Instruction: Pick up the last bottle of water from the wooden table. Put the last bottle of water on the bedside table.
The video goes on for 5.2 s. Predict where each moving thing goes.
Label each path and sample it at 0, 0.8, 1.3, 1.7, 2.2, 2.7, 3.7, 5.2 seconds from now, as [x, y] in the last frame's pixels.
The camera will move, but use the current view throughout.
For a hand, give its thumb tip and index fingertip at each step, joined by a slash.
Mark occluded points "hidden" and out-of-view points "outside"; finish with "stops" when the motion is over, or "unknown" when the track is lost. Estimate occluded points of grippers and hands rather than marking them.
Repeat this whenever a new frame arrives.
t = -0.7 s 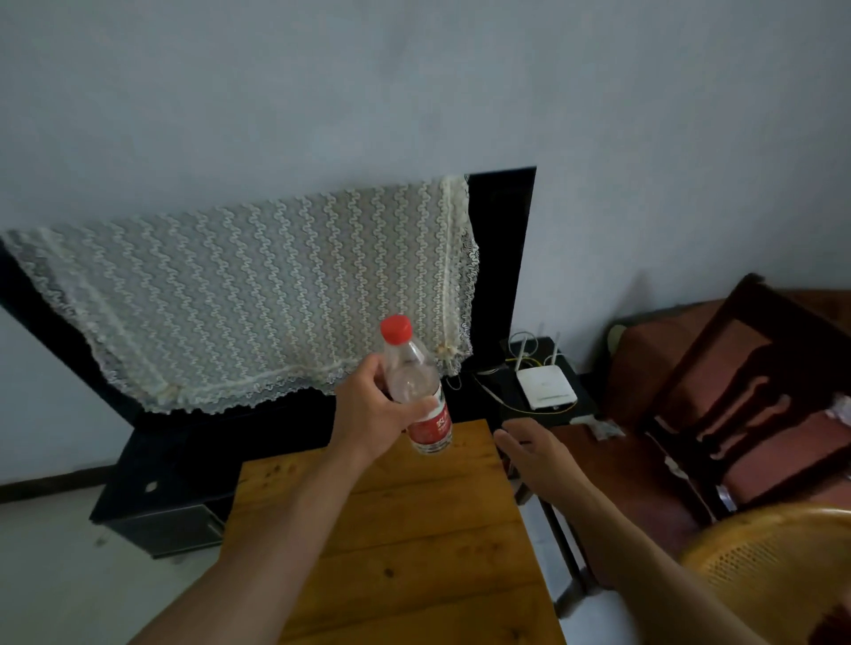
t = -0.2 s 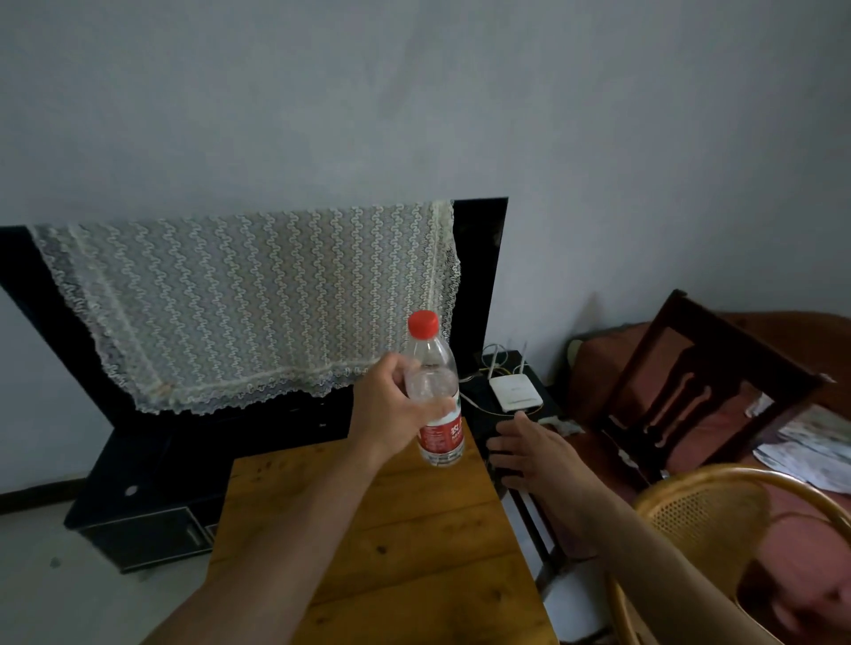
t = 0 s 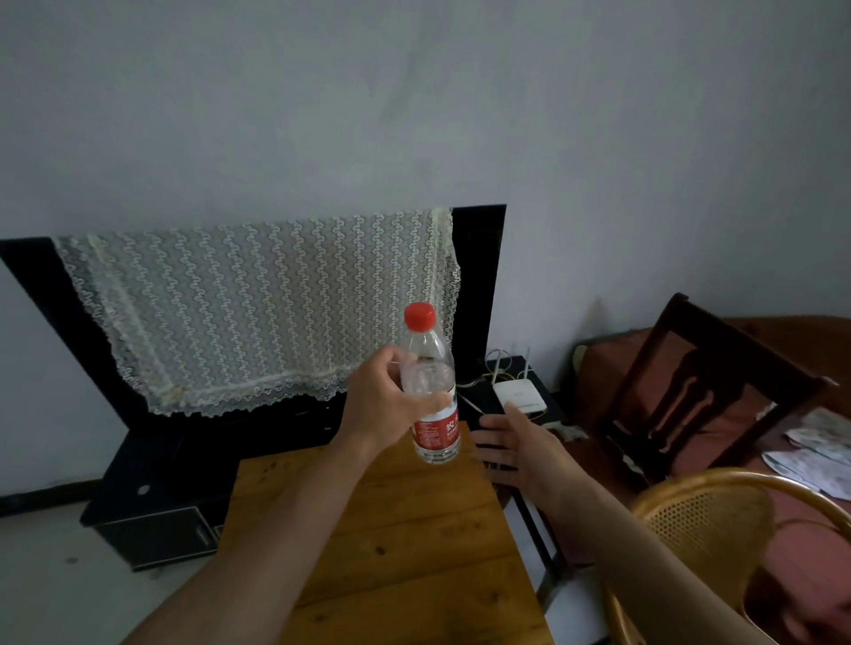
clear water bottle with red cap: [429, 387] [456, 393] [365, 405] [267, 431] [140, 534] hidden hidden hidden
left hand: [448, 398]/[418, 370] [479, 405]/[441, 375] [391, 417]/[351, 389] [295, 441]/[252, 420] [187, 526]/[105, 528] unknown
right hand: [504, 406]/[479, 423] [510, 408]/[484, 434] [436, 416]/[414, 443] [338, 423]/[325, 459] [221, 488]/[214, 540] outside unknown

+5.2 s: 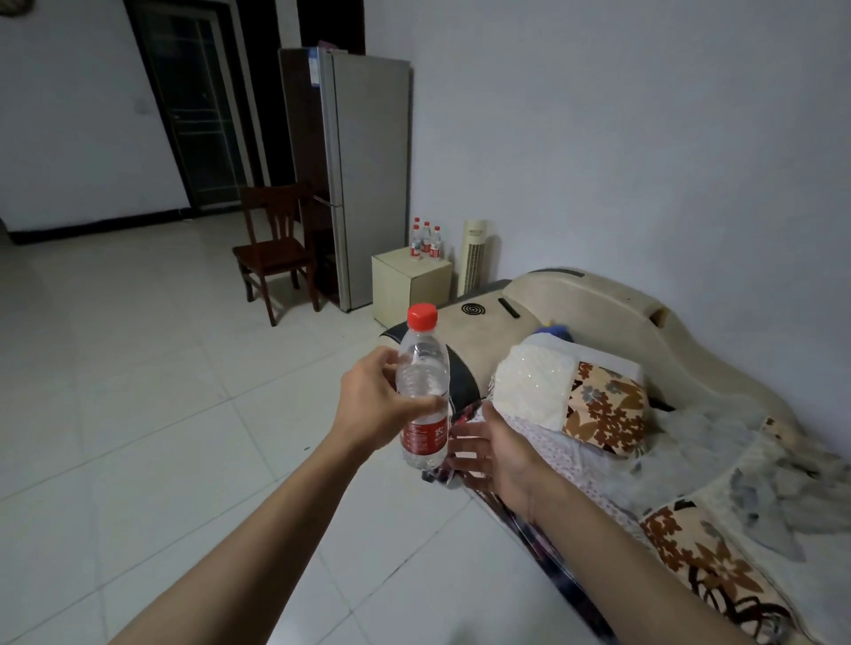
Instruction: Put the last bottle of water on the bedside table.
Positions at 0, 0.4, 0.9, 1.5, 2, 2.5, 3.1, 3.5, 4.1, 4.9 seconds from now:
clear water bottle with red cap: [423, 390] [418, 299] [366, 252] [329, 216] [336, 186] [337, 177] [365, 173] [385, 165] [398, 172] [405, 201]
left hand: [445, 400]/[413, 364] [433, 306]/[411, 283] [377, 257]/[361, 241] [339, 217]/[326, 207] [342, 189]/[333, 180] [341, 180]/[336, 173] [366, 177]/[364, 172] [385, 167]/[384, 165] [398, 173]/[400, 170] [405, 203]/[408, 200]
right hand: [481, 406]/[447, 435] [458, 316]/[436, 343] [403, 267]/[388, 290] [361, 230]/[349, 248] [361, 200]/[351, 214] [360, 191]/[353, 205] [382, 189]/[374, 201] [401, 181]/[393, 191] [411, 182]/[405, 190] [415, 212]/[412, 220]

